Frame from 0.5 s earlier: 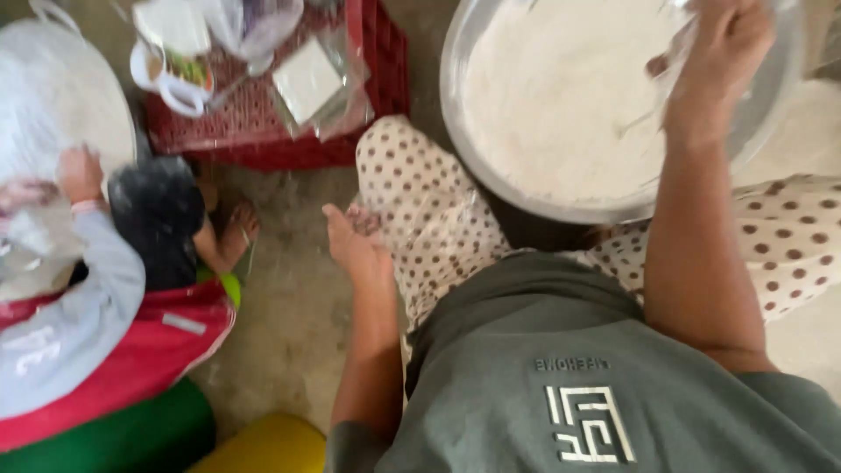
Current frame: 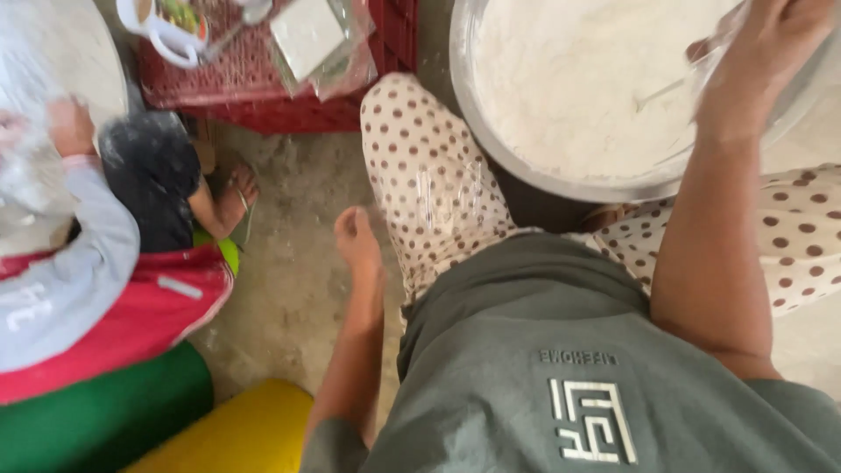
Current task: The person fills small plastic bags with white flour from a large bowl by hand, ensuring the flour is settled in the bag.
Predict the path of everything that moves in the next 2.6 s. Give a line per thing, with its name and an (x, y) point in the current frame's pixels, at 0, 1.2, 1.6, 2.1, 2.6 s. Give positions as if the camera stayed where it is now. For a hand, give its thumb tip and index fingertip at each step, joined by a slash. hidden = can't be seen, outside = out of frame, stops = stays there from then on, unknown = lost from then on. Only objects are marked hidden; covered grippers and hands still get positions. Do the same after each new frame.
small clear plastic bag: (707, 63) (716, 52) (624, 49) (630, 50) (668, 23)
left hand: (360, 215)/(354, 213) outside outside/(655, 26) outside/(638, 45) outside
right hand: outside/(752, 12) outside (625, 49)/(636, 65) (618, 31)/(632, 48) outside/(716, 10)

